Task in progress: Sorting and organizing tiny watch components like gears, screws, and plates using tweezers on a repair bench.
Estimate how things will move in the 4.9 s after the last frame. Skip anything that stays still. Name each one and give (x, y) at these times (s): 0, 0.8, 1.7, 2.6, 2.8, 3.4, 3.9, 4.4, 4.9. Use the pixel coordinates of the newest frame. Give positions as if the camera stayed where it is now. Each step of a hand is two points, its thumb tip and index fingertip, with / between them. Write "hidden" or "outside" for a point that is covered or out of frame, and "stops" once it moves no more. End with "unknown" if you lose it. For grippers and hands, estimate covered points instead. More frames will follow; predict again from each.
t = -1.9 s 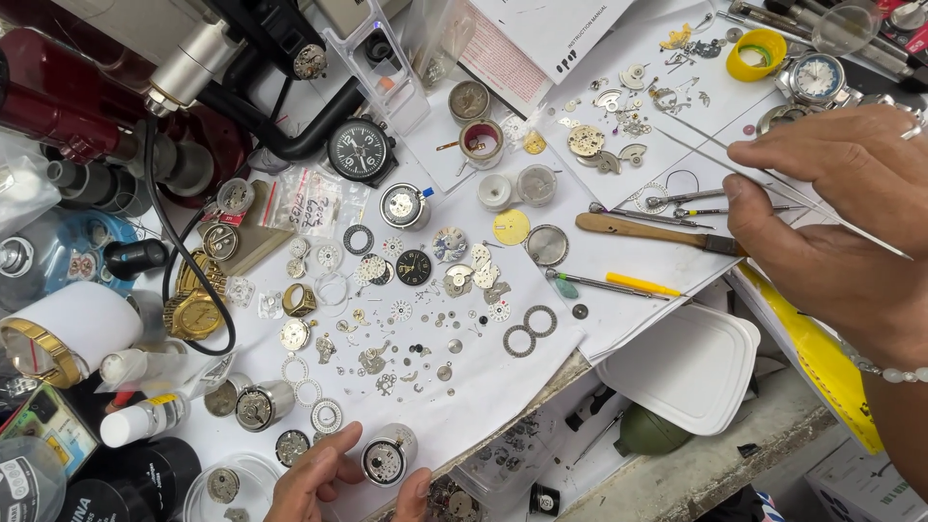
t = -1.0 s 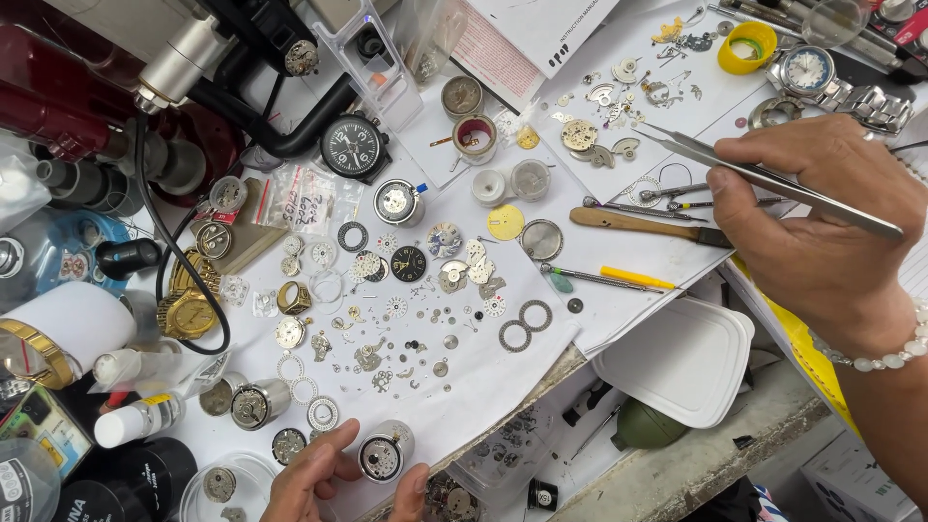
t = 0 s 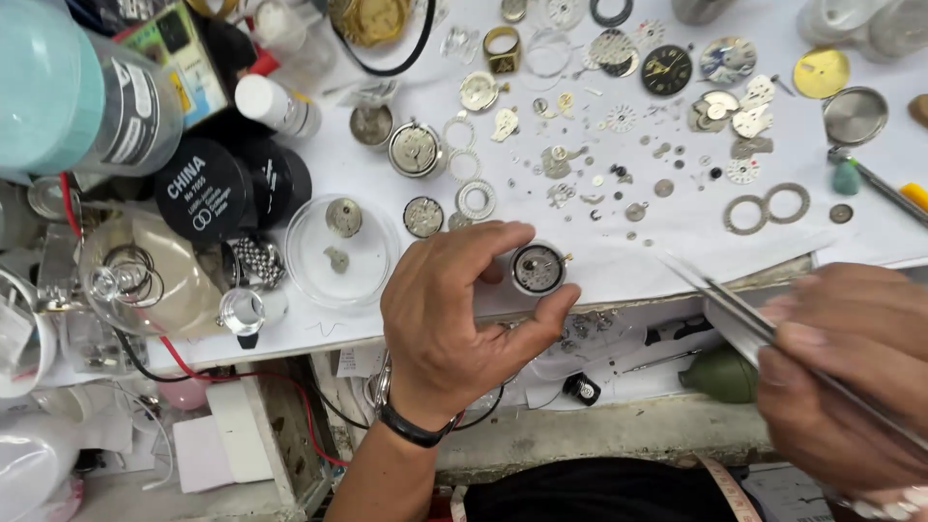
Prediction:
steel tweezers: (798, 358) (733, 344) (728, 349) (672, 357) (695, 361) (691, 357) stops
left hand: (572, 279)/(512, 235) (574, 287)/(511, 232) (575, 290)/(508, 235) (561, 284)/(497, 231) (561, 284)/(498, 231) (562, 285)/(498, 232) (566, 287)/(499, 231) (566, 289)/(499, 231) (569, 299)/(487, 231)
right hand: (779, 353)/(797, 334) (704, 319)/(724, 320) (713, 327)/(713, 333) (657, 339)/(662, 341) (667, 339)/(678, 333) (660, 333)/(669, 324) (658, 332)/(668, 329) (657, 332)/(665, 323) (661, 328)/(670, 318)

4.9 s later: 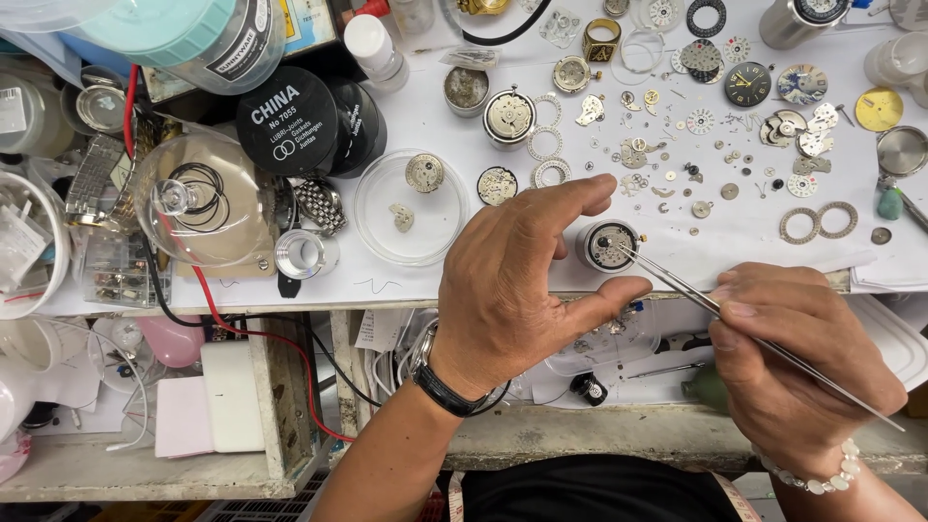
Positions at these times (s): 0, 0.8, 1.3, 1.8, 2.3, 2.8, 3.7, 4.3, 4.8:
steel tweezers: (760, 336) (900, 347) outside outside outside outside outside hidden hidden
yellow-handled oiler pin: outside outside outside outside outside outside outside outside (691, 281)
left hand: (648, 275)/(598, 193) (639, 266)/(609, 188) (635, 275)/(612, 166) (645, 279)/(611, 173) (644, 276)/(617, 174) stops
right hand: (721, 316)/(732, 307) (870, 343)/(909, 302) outside outside outside outside outside outside (683, 273)/(698, 261)

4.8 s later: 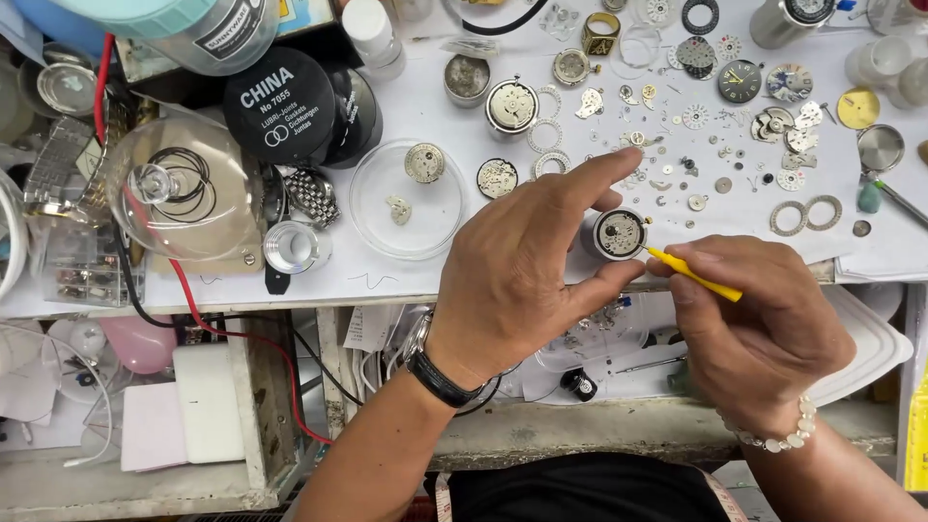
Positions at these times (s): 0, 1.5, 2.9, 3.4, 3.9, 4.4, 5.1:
steel tweezers: hidden hidden hidden hidden (881, 317) (858, 337) (772, 323)
yellow-handled oiler pin: (693, 274) outside outside stops
right hand: (679, 268)/(694, 256) outside unknown

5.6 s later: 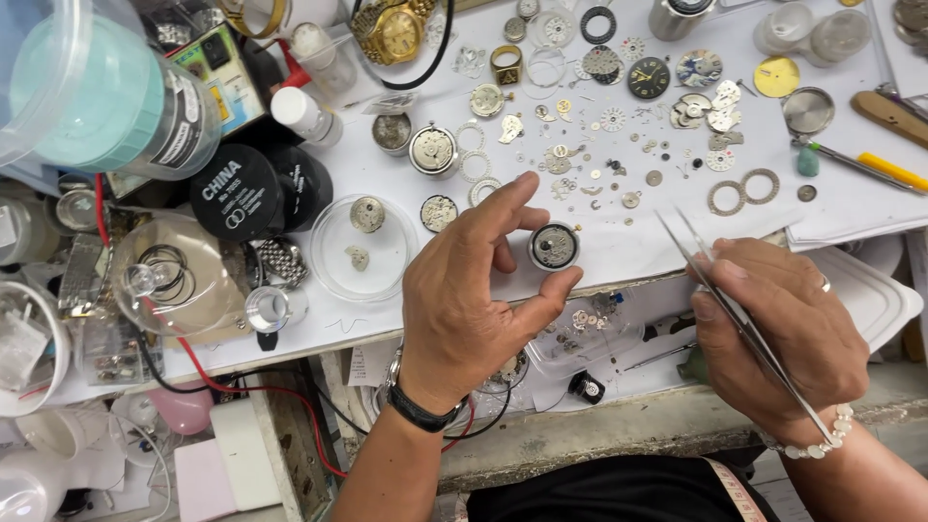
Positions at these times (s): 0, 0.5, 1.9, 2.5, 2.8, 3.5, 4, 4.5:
steel tweezers: (750, 328) (722, 330) (701, 327) (699, 328) (735, 339) (818, 332) (801, 337) (720, 347)
right hand: (705, 291)/(724, 269) (676, 294)/(690, 280) (663, 293)/(676, 288) (662, 295)/(675, 290) (687, 302)/(704, 292) (771, 278)/(782, 284) (754, 289)/(769, 293) (672, 318)/(693, 302)

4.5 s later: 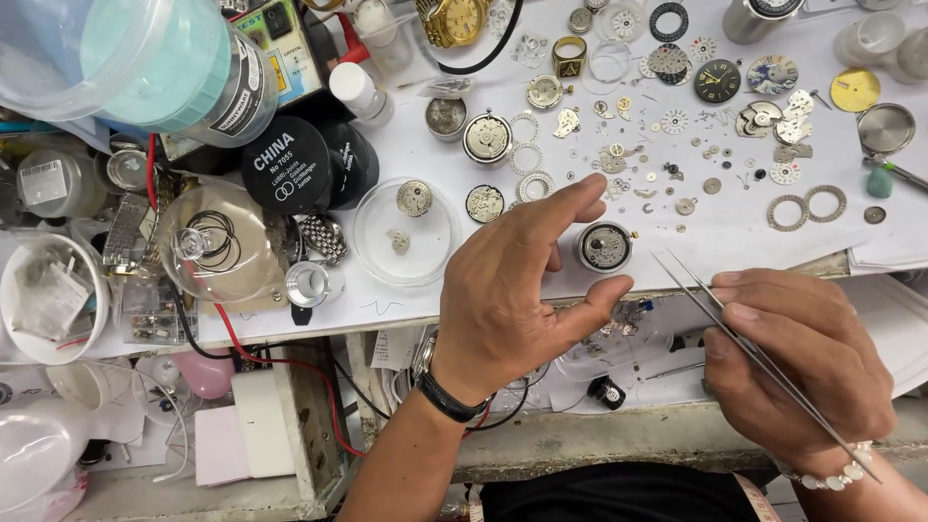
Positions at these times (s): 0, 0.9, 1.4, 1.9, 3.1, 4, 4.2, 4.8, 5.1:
steel tweezers: (766, 365) (775, 346) (767, 305) (763, 277) (775, 318) (730, 335) (731, 335) (733, 328) (742, 331)
right hand: (717, 331)/(741, 317) (729, 299)/(744, 286) (719, 256)/(734, 246) (720, 234)/(733, 219) (720, 285)/(722, 269) (681, 313)/(694, 295) (681, 312)/(694, 297) (692, 308)/(707, 301) (699, 306)/(709, 298)

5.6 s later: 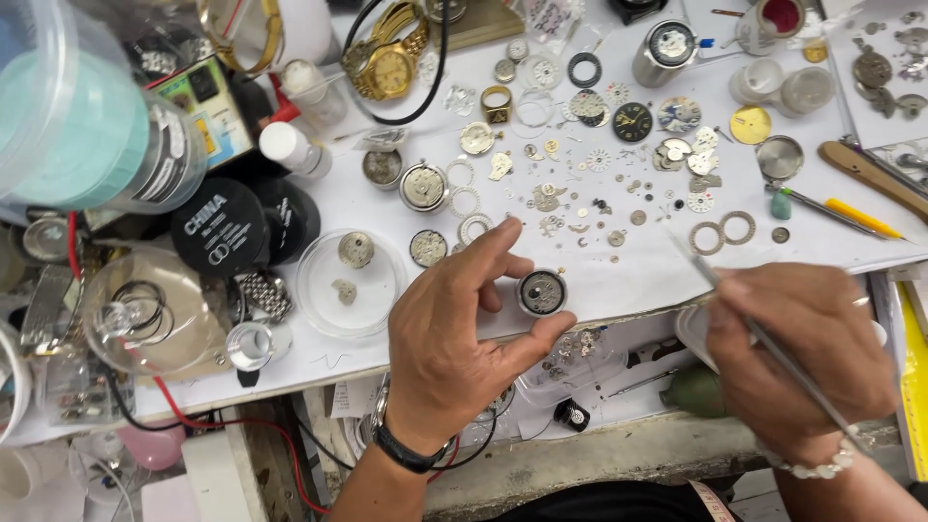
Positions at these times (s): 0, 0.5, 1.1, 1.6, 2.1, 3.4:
steel tweezers: (770, 345) (788, 297) (795, 299) (811, 166) (748, 342) outside
right hand: (724, 291)/(730, 291) (749, 247)/(752, 250) (756, 241)/(759, 245) (765, 124)/(765, 121) (704, 320)/(722, 293) outside

